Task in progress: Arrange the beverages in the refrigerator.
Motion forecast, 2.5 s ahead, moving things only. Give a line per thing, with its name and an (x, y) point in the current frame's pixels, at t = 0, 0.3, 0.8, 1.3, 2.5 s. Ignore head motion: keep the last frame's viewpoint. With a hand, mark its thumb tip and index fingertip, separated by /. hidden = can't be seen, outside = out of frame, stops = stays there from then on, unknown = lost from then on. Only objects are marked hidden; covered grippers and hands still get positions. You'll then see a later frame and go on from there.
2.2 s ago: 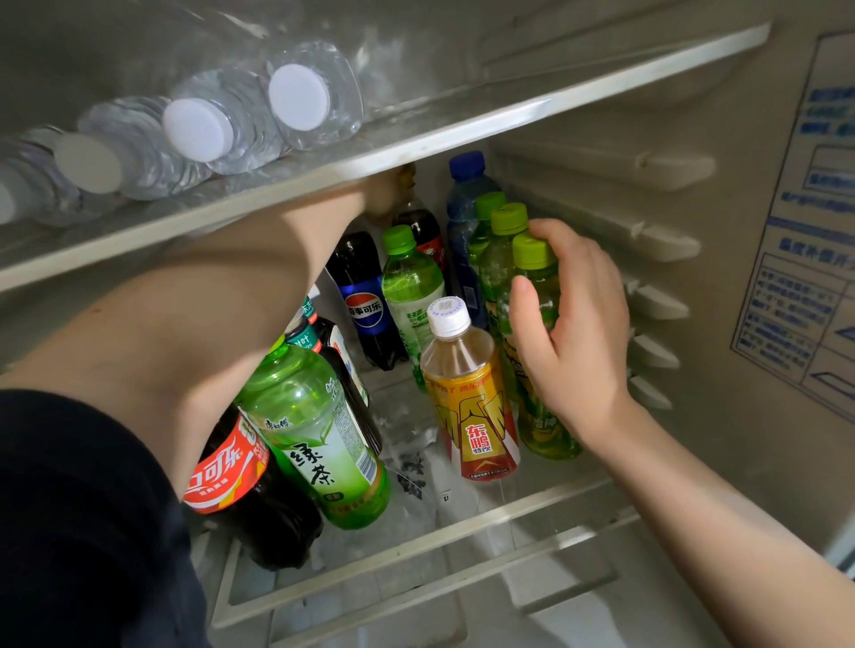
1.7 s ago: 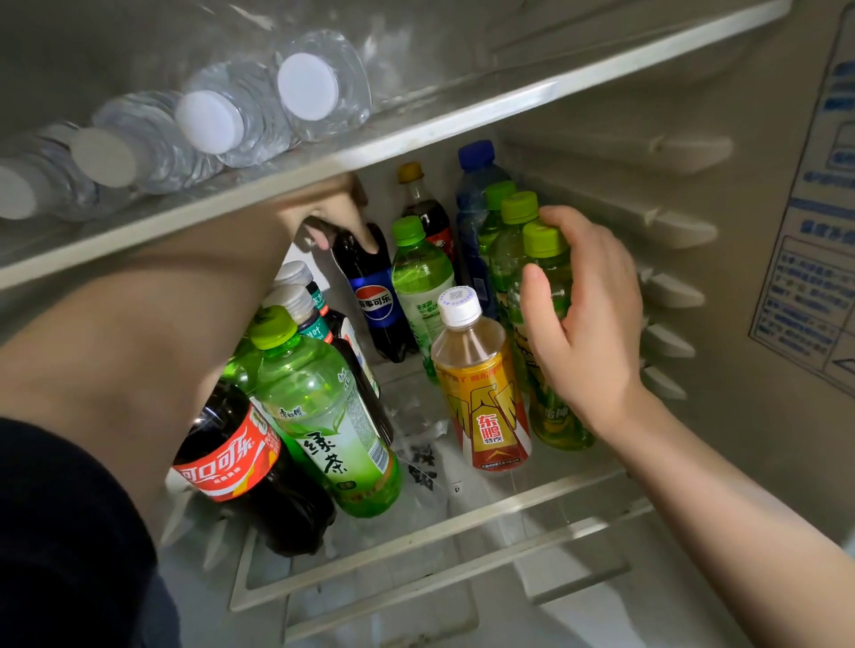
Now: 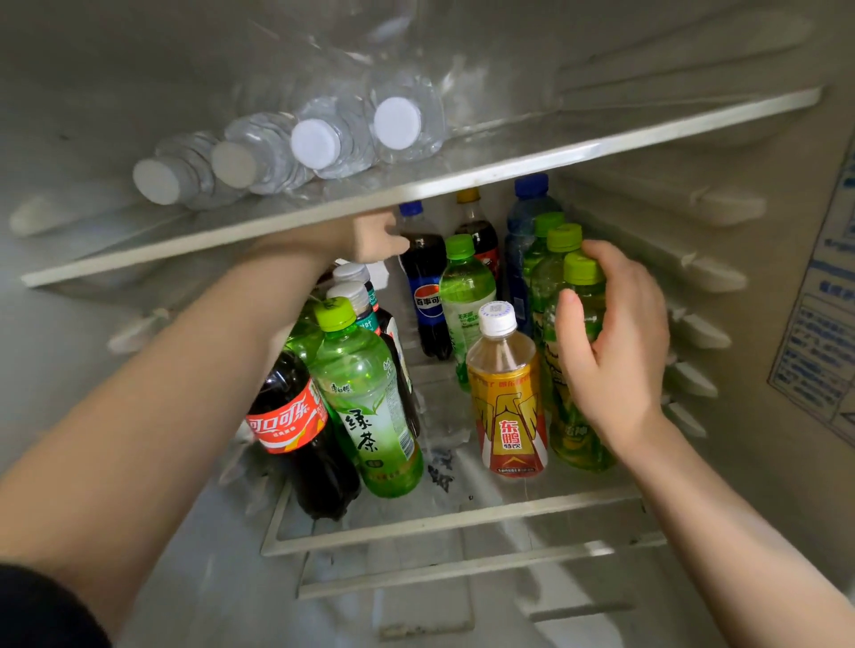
Coca-Cola bottle with yellow cap: (297, 428) (297, 428) (283, 447) (395, 471) (414, 322)
left hand: (402, 230)/(387, 231) (336, 257)/(324, 249) (272, 343)/(210, 359) (401, 343)/(349, 341) (424, 251)/(379, 256)

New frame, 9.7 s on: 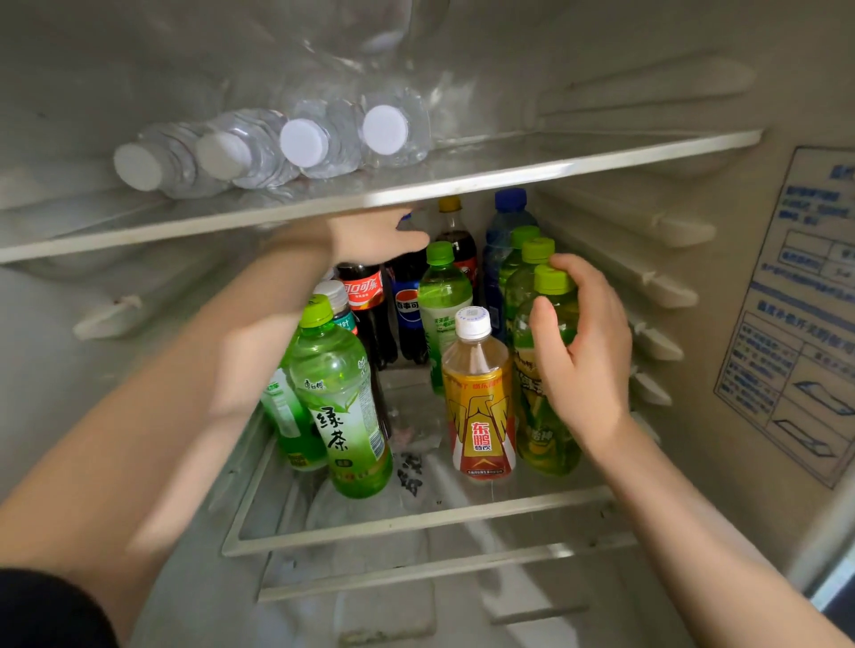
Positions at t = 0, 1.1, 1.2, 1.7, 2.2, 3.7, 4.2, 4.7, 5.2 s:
green tea bottle with lime cap and black lettering: (341, 405) (341, 410) (340, 412) (398, 373) (411, 361) (413, 360) (413, 360) (412, 364) (438, 355)
green tea bottle with pale label: (445, 307) (445, 307) (445, 307) (445, 307) (445, 307) (425, 292) (363, 299) (348, 312) (320, 335)
green tea bottle with pale label: (517, 261) (517, 261) (517, 261) (517, 261) (517, 261) (472, 280) (404, 306) (386, 302) (386, 302)
iced green tea bottle with yellow-green label: (525, 294) (525, 294) (525, 294) (525, 294) (525, 294) (525, 294) (525, 294) (522, 316) (528, 312)
left hand: (427, 237)/(422, 204) (340, 320)/(344, 286) (339, 321)/(345, 284) (404, 278)/(411, 249) (418, 273)/(415, 258) (419, 266)/(431, 244) (395, 259)/(394, 243) (423, 289)/(432, 253) (451, 282)/(457, 269)
right hand: (547, 297)/(552, 256) (549, 305)/(552, 259) (548, 305)/(554, 259) (557, 237)/(546, 223) (514, 228)/(524, 234) (491, 249)/(511, 239) (431, 258)/(445, 246) (514, 275)/(529, 273) (536, 255)/(577, 246)

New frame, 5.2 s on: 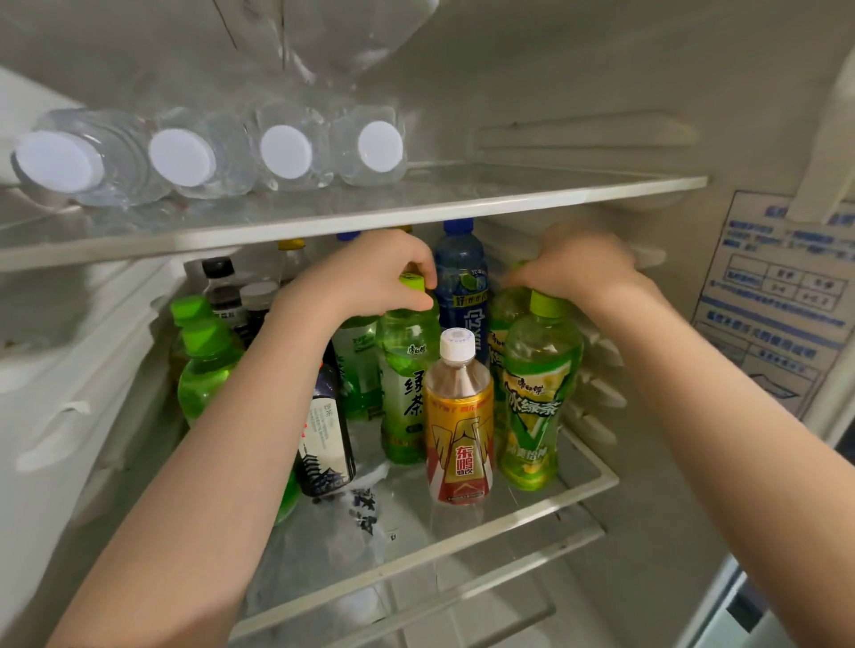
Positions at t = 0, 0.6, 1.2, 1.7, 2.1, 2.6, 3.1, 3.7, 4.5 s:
green tea bottle with lime cap and black lettering: (409, 377) (407, 373) (402, 374) (402, 376) (411, 376) (469, 342) (476, 330) (481, 319) (483, 316)
iced green tea bottle with yellow-green label: (538, 394) (535, 386) (561, 388) (573, 348) stops
iced green tea bottle with yellow-green label: (508, 327) (527, 308) stops
gold energy drink bottle with white cap: (458, 425) (458, 425) (458, 425) (460, 423) (490, 441) stops
left hand: (432, 301)/(435, 288) (429, 301)/(433, 289) (424, 304)/(425, 289) (413, 307)/(429, 285) (429, 309)/(447, 291) (484, 281)/(490, 266) (488, 272)/(495, 255) (496, 269)/(496, 234) (426, 279)/(438, 269)
right hand: (506, 274)/(543, 266) (532, 236)/(552, 262) (541, 315)/(574, 319) (435, 353)/(452, 304) (487, 382)/(499, 345) (497, 383)/(510, 346) (486, 380)/(501, 344) stops

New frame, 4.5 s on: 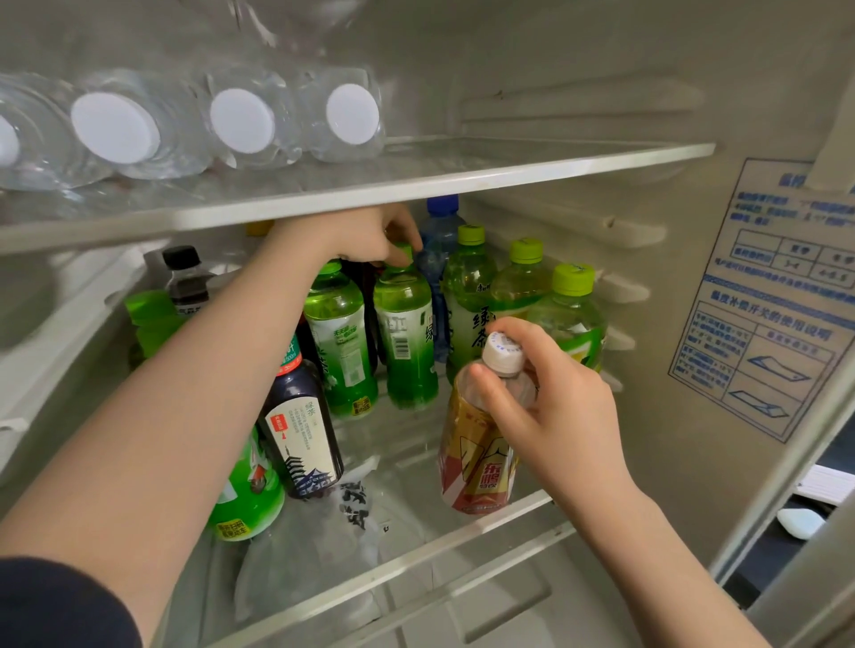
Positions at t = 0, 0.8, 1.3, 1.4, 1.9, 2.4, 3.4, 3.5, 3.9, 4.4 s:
green tea bottle with pale label: (407, 330) (410, 333) (410, 326) (410, 325) (411, 321) (421, 359) (422, 328) (418, 318) stops
left hand: (409, 263)/(421, 252) (414, 300)/(409, 236) (423, 328)/(363, 253) (423, 339)/(362, 271) (425, 337)/(369, 276) (463, 296)/(442, 211) (442, 296)/(402, 227) (434, 308)/(387, 243) (431, 315)/(381, 258) (434, 316)/(375, 258)
right hand: (471, 368)/(486, 329) (474, 369)/(489, 332) (470, 370)/(485, 327) (476, 371)/(489, 329) (473, 368)/(488, 326) (488, 369)/(498, 326) stops

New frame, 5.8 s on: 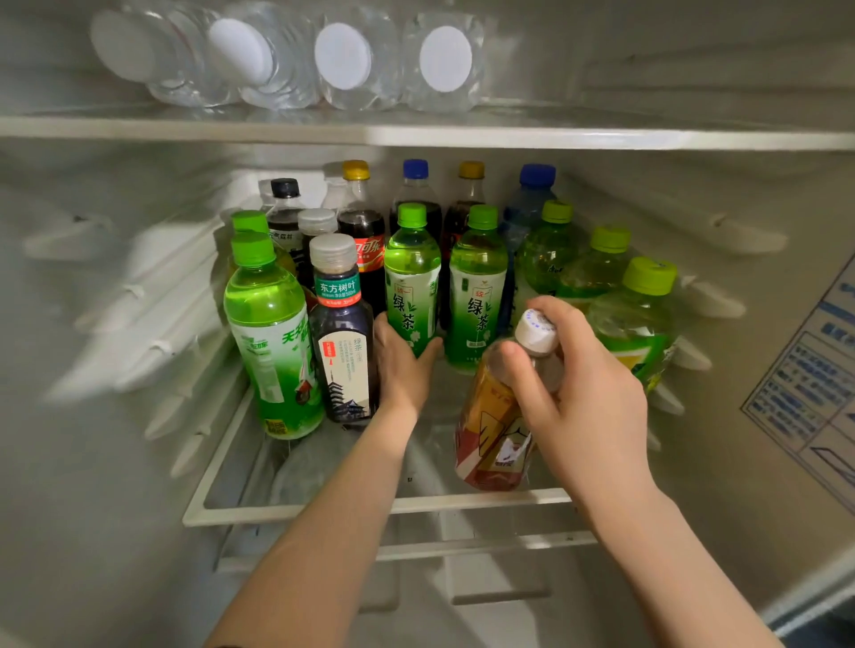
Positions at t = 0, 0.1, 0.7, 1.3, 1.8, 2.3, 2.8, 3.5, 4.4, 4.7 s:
green tea bottle with pale label: (413, 287) (413, 286) (377, 273) stops
gold energy drink bottle with white cap: (502, 410) (502, 410) (498, 410) (480, 406) stops
bright green bottle with green-white label: (272, 341) (272, 341) (272, 341) (275, 335) (263, 335) stops
dark tea bottle with grey cap: (343, 337) (343, 337) (343, 337) (343, 337) (341, 337) (413, 354) stops
dark tea bottle with grey cap: (313, 254) (313, 254) (313, 254) (313, 254) (313, 254) (313, 254) (313, 254) (329, 309) (413, 410) (417, 411)
left hand: (437, 341)/(388, 312) (437, 341)/(387, 311) (395, 358)/(386, 313) (313, 375)/(245, 342) (302, 373)/(236, 340) (300, 374)/(232, 344) (304, 374)/(236, 346) (297, 373)/(220, 346) (301, 372)/(236, 345) (296, 372)/(231, 344)
right hand: (501, 347)/(522, 307) (501, 348)/(523, 308) (492, 335)/(511, 301) (451, 291)/(465, 247) (314, 302)/(348, 266) (394, 313)/(411, 245) (349, 266)/(378, 219) (321, 233)/(315, 214) (418, 317)/(413, 329) (418, 331)/(379, 281)

